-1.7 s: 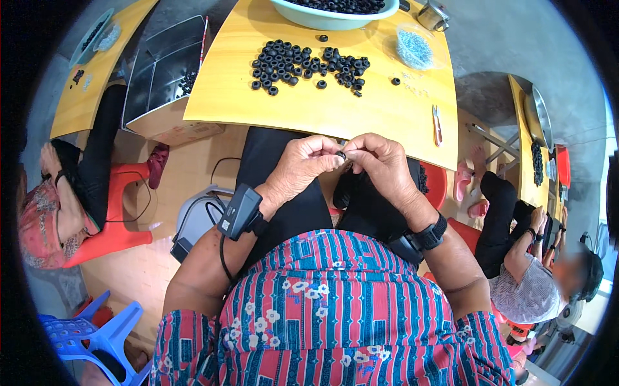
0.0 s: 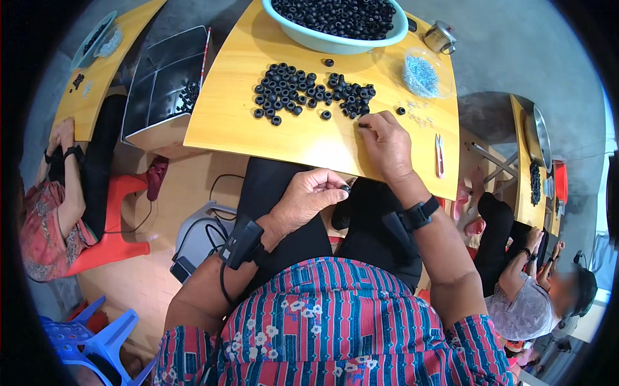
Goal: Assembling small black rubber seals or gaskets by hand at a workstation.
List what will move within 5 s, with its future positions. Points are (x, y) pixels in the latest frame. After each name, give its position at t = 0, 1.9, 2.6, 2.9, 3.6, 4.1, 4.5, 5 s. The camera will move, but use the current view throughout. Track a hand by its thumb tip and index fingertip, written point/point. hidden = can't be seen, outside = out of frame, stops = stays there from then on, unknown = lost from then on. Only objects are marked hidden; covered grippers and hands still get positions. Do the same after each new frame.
small black rubber seal: hidden (343, 222) (340, 212) (339, 211) (336, 209) (336, 210) (337, 209) (334, 215)
small black ring insert: (364, 125) (351, 231) (345, 223) (343, 222) (338, 220) (336, 223) (339, 221) (339, 228)
right hand: (365, 129)/(365, 125) (359, 211)/(355, 203) (355, 208)/(353, 198) (352, 207)/(352, 201) (348, 209)/(349, 204) (351, 210)/(345, 204) (349, 208)/(347, 195) (348, 213)/(338, 197)

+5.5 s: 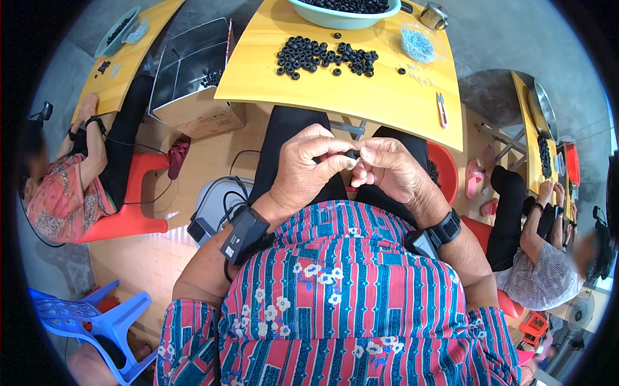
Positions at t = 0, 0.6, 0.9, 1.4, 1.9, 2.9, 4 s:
left hand: (348, 163)/(350, 150) (355, 163)/(358, 148) (353, 160)/(357, 147) (355, 162)/(357, 151) (358, 168)/(357, 136) (361, 165)/(365, 142) (361, 155)/(368, 140)
right hand: (364, 150)/(350, 156) (364, 150)/(353, 157) (366, 148)/(353, 155) (366, 148)/(358, 160) (361, 157)/(355, 156) (364, 164)/(358, 150) (363, 161)/(360, 145)

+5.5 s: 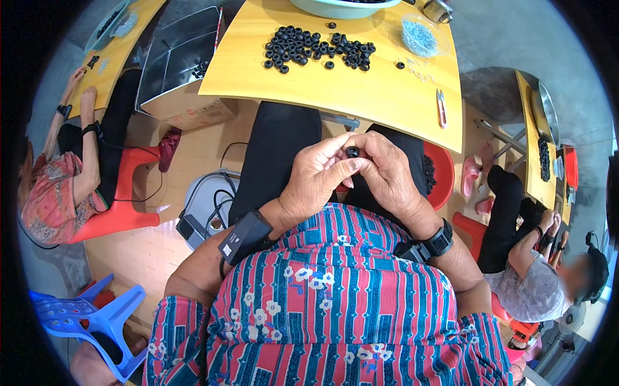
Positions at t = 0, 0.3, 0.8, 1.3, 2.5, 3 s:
left hand: (355, 163)/(359, 139) (353, 168)/(358, 139) (350, 168)/(351, 153) stops
right hand: (354, 162)/(352, 145) (363, 151)/(348, 156) (366, 147)/(355, 165) (364, 155)/(353, 167) (360, 156)/(355, 147) (361, 150)/(355, 149)

